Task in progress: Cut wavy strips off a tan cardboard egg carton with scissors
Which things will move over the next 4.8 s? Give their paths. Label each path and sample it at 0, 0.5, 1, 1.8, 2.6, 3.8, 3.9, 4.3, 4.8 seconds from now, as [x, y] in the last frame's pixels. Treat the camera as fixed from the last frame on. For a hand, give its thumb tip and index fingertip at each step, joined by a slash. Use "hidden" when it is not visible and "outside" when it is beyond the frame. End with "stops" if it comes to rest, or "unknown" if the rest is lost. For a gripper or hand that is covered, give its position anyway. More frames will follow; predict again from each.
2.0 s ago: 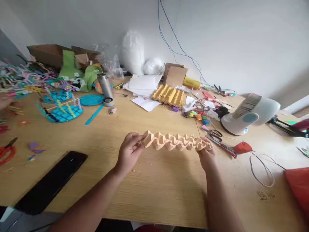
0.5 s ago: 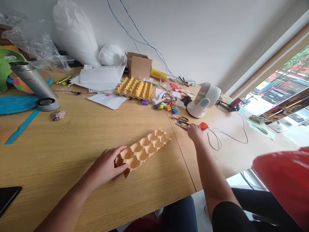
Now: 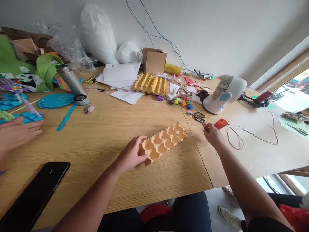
tan cardboard egg carton strip: [163, 142] [162, 141] [166, 144] [168, 150] stops
red and black utility knife: [205, 126] [200, 146] [197, 150] [171, 168] [169, 180] [163, 174] [161, 172] [161, 171] [160, 168]
left hand: [146, 154]/[146, 138] [145, 152]/[145, 135] [149, 159]/[158, 151] [149, 167]/[151, 157] [153, 168]/[152, 167] [154, 167]/[151, 171] stops
right hand: [204, 130]/[205, 127] [197, 150]/[198, 148] [195, 159]/[196, 151] [174, 179]/[172, 168] [175, 190]/[170, 177] [172, 192]/[165, 177] [170, 189]/[164, 174] [172, 192]/[164, 174] [171, 191]/[162, 172]

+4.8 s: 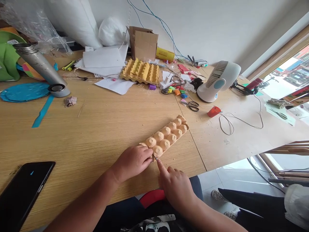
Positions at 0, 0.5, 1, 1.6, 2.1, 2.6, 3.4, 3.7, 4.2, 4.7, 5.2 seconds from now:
right hand: [168, 178]/[159, 161] [170, 180]/[159, 163] [170, 178]/[160, 162] [168, 177]/[158, 159] [169, 177]/[159, 160] [172, 181]/[159, 163] [170, 179]/[158, 161] [176, 188]/[162, 166] [174, 189]/[162, 164] [175, 185]/[162, 163] [177, 186]/[162, 164]

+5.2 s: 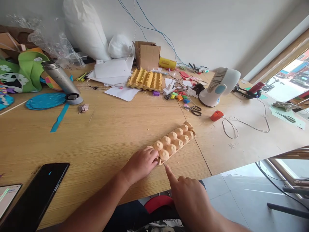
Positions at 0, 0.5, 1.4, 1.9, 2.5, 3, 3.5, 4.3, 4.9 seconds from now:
tan cardboard egg carton strip: [171, 142] [172, 142] [171, 143] [171, 142] [163, 134] [160, 133] [154, 129] [150, 126] [149, 126]
red and black utility knife: [164, 164] [165, 165] [167, 164] [180, 172] [182, 169] [179, 168] [186, 139] [184, 138] [184, 138]
black-handled scissors: [194, 110] [194, 110] [194, 110] [194, 110] [194, 110] [194, 110] [194, 110] [194, 110] [178, 122]
left hand: [156, 160]/[155, 161] [156, 161]/[156, 160] [154, 160]/[155, 160] [156, 159]/[160, 160] [147, 140]/[146, 141] [140, 140]/[141, 134] [146, 146]/[147, 146] [143, 142]/[144, 146] [134, 137]/[127, 141]
right hand: [182, 190]/[167, 167] [184, 191]/[169, 169] [174, 177]/[168, 162] [182, 180]/[178, 168] [182, 179]/[178, 166] [180, 179]/[176, 166] [185, 144]/[185, 141] [192, 111]/[193, 108] [170, 124]/[171, 126]

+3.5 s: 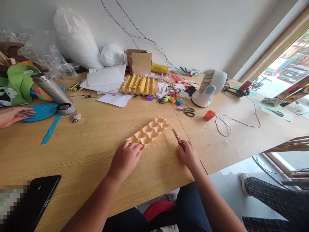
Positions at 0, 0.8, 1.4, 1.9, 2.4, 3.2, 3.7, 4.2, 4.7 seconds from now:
tan cardboard egg carton strip: [148, 133] [143, 130] [143, 130] [147, 127] [141, 125] [143, 122] [148, 118] stops
black-handled scissors: [187, 111] [187, 111] [168, 124] [155, 143] [147, 150] [149, 152] stops
left hand: [141, 150]/[142, 150] [137, 147]/[138, 151] [128, 142]/[121, 147] [132, 134]/[125, 128] [125, 131]/[124, 128] [125, 133]/[123, 130] [122, 134]/[121, 131] stops
right hand: [180, 145]/[179, 142] [186, 112]/[186, 109] [163, 127]/[164, 128] [153, 145]/[159, 153] [147, 153]/[155, 163] [147, 153]/[156, 162] [147, 159]/[157, 158] stops

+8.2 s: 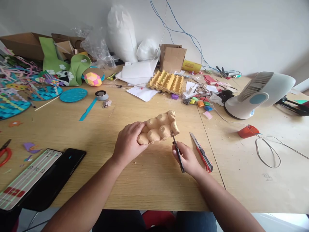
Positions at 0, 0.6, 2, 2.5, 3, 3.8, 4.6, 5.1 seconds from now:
tan cardboard egg carton strip: [152, 129] [151, 128] [150, 128] [151, 129] [150, 128] [147, 129] stops
left hand: [148, 139]/[149, 124] [146, 136]/[146, 122] [146, 135]/[144, 121] [147, 136]/[146, 122] [147, 135]/[145, 122] [145, 135]/[144, 122] [144, 134]/[143, 121] [142, 133]/[145, 121]

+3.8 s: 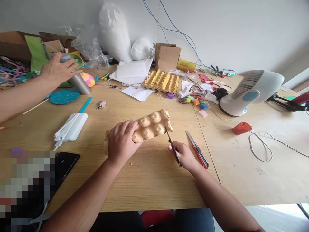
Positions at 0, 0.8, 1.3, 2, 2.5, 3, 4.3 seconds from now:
left hand: [140, 135]/[139, 122] [139, 135]/[138, 121] [137, 133]/[140, 121] [139, 134]/[143, 122] [138, 135]/[144, 123] [139, 136]/[146, 124] [144, 137]/[140, 121]
right hand: [166, 147]/[177, 153] [166, 146]/[176, 154] [166, 145]/[175, 154] [166, 145]/[176, 152] [165, 145]/[176, 152] [170, 140]/[174, 155] [166, 144]/[177, 151]

